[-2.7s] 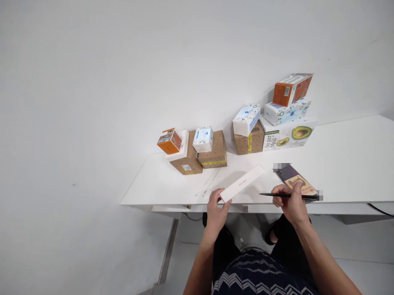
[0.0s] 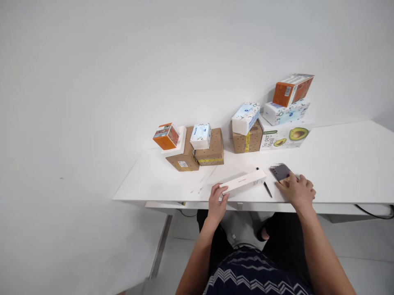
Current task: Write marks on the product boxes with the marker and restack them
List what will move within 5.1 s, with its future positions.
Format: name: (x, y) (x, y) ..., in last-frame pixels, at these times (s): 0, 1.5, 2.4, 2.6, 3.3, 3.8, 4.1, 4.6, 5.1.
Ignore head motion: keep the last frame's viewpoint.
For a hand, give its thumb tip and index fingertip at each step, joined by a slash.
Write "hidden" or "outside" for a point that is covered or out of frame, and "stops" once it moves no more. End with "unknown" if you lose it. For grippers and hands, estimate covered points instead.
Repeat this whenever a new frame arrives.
white power bank box: (243, 182) (248, 179) (239, 182) (243, 183) (202, 143) (193, 129) stops
smartphone in patterned case: (291, 180) (240, 205) (272, 196) (297, 186) (292, 182) stops
blue and white tissue pack: (246, 118) (246, 118) (246, 118) (246, 118) (246, 118) (246, 118) (246, 118) (246, 116) (225, 156)
left hand: (226, 194)/(227, 189) (226, 194)/(229, 191) (226, 194)/(228, 188) (226, 194)/(227, 187) (196, 160)/(189, 158) (192, 143)/(183, 141) (212, 151)/(207, 150) (249, 127)/(241, 115) (221, 166)/(213, 162)
right hand: (277, 180)/(289, 173) (245, 191)/(230, 192) (281, 184)/(261, 181) (293, 180)/(296, 172) (269, 180)/(270, 175) (267, 181)/(265, 183) (269, 182)/(268, 186) stops

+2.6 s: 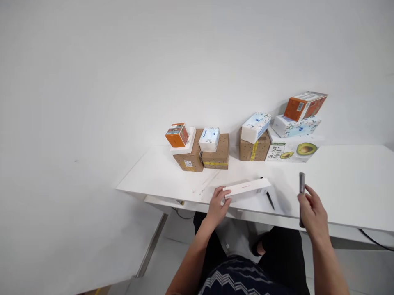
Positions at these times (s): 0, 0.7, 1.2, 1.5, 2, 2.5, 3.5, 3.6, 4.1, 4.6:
white power bank box: (246, 189) (212, 145) (204, 131) stops
blue and white tissue pack: (256, 128) (256, 128) (256, 128) (256, 128) (257, 125) (231, 161) (206, 182) (208, 179) stops
dotted cardboard box with yellow tape: (255, 147) (255, 147) (255, 147) (255, 147) (255, 147) (255, 147) (251, 165) (247, 168) (246, 171) (246, 184)
left hand: (228, 199)/(231, 192) (204, 160)/(197, 158) (202, 144)/(193, 141) (220, 154)/(214, 153) (258, 136)/(252, 123) (227, 170)/(220, 165) (202, 187)/(197, 186) (204, 187)/(195, 183) (229, 182)/(227, 175) (227, 197)/(226, 189)
right hand: (298, 193)/(301, 186) (273, 190)/(274, 186) (270, 192)/(268, 193) (273, 192)/(271, 197) (274, 192)/(273, 200) (274, 192)/(272, 199) (264, 182)/(268, 172) (266, 178)/(275, 167) (263, 180)/(264, 169) (261, 199)/(264, 184)

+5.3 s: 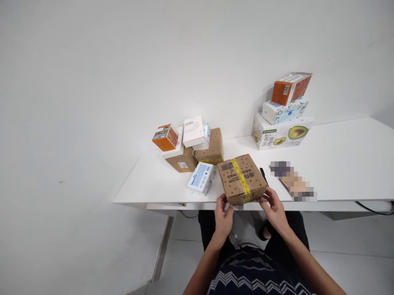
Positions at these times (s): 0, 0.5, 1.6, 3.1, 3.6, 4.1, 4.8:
black marker pen: (263, 175) (263, 175) (263, 175) (263, 175) (263, 175) (272, 175) (252, 151)
left hand: (231, 203)/(227, 194) (221, 196)/(222, 187) (227, 203)/(226, 195) (236, 198)/(237, 191) (236, 197)/(237, 191) (243, 183)/(245, 181) (252, 182)/(252, 176)
right hand: (261, 196)/(261, 187) (268, 191)/(264, 184) (271, 196)/(261, 191) (265, 198)/(259, 193) (266, 189)/(269, 187) (269, 179)/(273, 186) (243, 152)/(244, 158)

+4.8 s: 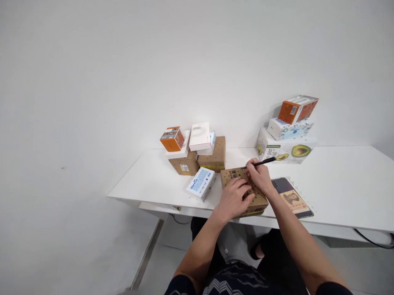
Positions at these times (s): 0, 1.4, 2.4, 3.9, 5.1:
black marker pen: (260, 163) (274, 169) hidden hidden hidden
smartphone in patterned case: (291, 197) (291, 197) (289, 194) (251, 188) (264, 189)
right hand: (248, 163)/(248, 169) (263, 163)/(260, 167) (278, 194)/(289, 188) (256, 179)/(236, 177) (272, 179)/(250, 174)

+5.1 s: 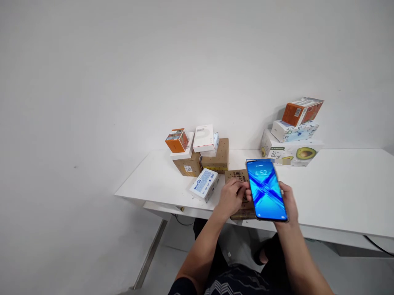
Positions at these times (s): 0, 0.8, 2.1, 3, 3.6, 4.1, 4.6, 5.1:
smartphone in patterned case: (267, 190) (298, 201) stops
blue and white tissue pack: (204, 185) (206, 183) (223, 190) (238, 193) (240, 193) (237, 193) (244, 191) (240, 193)
dotted cardboard box with yellow tape: (243, 194) (247, 194) (243, 151) stops
left hand: (242, 189)/(247, 189) (209, 191)/(201, 177) (224, 203)/(217, 185) (227, 201)/(220, 189) (227, 206)/(223, 192) (234, 201)/(233, 189) (243, 205)/(230, 183) (234, 204)/(227, 184)
right hand: (275, 181)/(253, 175) (286, 197)/(295, 189) (245, 158)/(244, 147) (253, 201)/(253, 197) (259, 202)/(256, 197) (253, 198)/(251, 209) (257, 199)/(258, 185) (256, 201)/(256, 191)

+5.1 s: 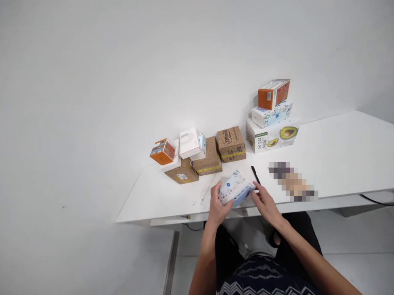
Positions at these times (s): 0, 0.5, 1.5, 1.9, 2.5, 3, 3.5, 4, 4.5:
black marker pen: (256, 176) (256, 176) (256, 176) (256, 176) (276, 167) (247, 172) (244, 173) (264, 165) (254, 180)
left hand: (232, 201)/(221, 183) (230, 201)/(220, 189) (228, 195)/(219, 186) (243, 195)/(235, 186) (249, 197)/(245, 187) (247, 197)/(242, 189) stops
right hand: (252, 192)/(251, 182) (257, 190)/(252, 185) (247, 193)/(245, 202) (258, 182)/(262, 182) (264, 170)/(265, 171) (239, 176)/(239, 179) (237, 177)/(237, 179) (256, 171)/(257, 175) (268, 180)/(274, 174)

